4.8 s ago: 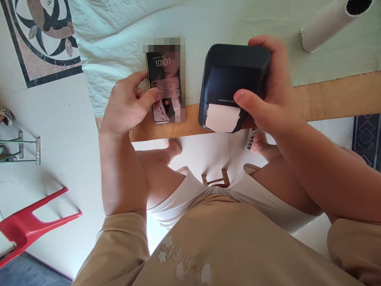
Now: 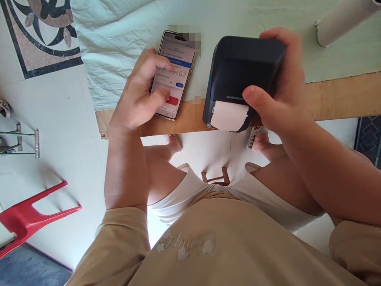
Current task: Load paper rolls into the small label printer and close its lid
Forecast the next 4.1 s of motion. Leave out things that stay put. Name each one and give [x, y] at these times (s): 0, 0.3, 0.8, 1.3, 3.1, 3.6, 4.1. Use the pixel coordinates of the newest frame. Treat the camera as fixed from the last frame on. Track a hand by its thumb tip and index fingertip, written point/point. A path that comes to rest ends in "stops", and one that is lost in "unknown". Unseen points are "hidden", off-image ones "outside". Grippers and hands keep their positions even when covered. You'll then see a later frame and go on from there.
left hand: [164, 91]/[174, 71] [135, 82]/[146, 83] [134, 70]/[147, 79] [127, 57]/[150, 94] [125, 60]/[135, 38] [126, 58]/[117, 36] [116, 52]/[47, 1]

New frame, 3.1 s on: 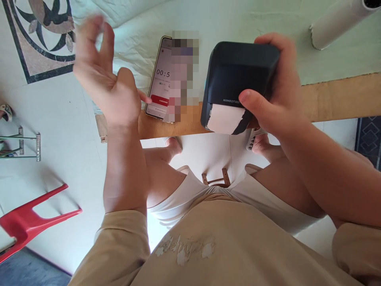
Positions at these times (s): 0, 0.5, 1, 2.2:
left hand: [123, 66]/[132, 45] [124, 64]/[115, 43] [114, 58]/[47, 12] [136, 79]/[133, 86]

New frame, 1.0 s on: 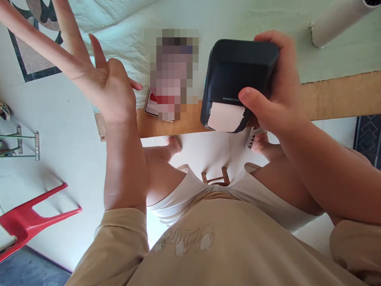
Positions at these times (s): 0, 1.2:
left hand: [113, 55]/[46, 8] [135, 77]/[133, 84]

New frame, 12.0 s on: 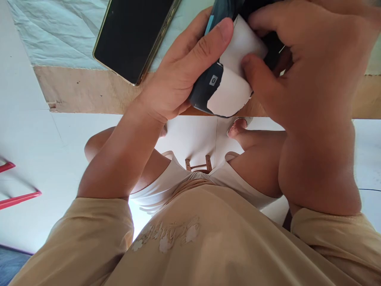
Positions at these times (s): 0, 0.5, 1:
black label printer: [229, 52] [231, 53] [240, 46]
white paper roll: [243, 52] [284, 32] [328, 12]
left hand: [232, 22]/[243, 35] outside/[240, 30] [234, 11]/[222, 44]

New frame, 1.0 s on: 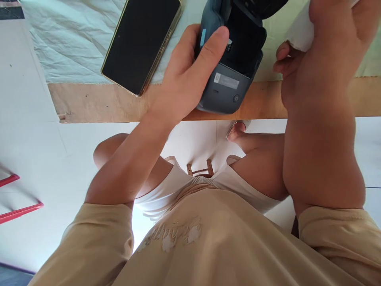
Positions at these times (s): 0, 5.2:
black label printer: [229, 60] [216, 69]
left hand: [222, 33]/[214, 58] [213, 62]/[211, 38]
right hand: outside [246, 49]/[243, 11]

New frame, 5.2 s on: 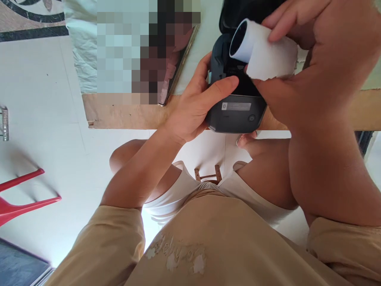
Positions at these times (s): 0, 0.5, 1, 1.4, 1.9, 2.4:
black label printer: [237, 83] [239, 80] [255, 78] [250, 83] [251, 81] [251, 80]
white paper roll with wide black core: [262, 48] [241, 84] [250, 93] [241, 117] [244, 115] [242, 112]
left hand: [235, 79]/[233, 56] [234, 86]/[233, 65] [243, 105]/[236, 48] [244, 85]/[238, 71] [242, 78]/[252, 59] [218, 67]/[240, 67]
right hand: [270, 67]/[268, 33] [242, 120]/[238, 100] unknown

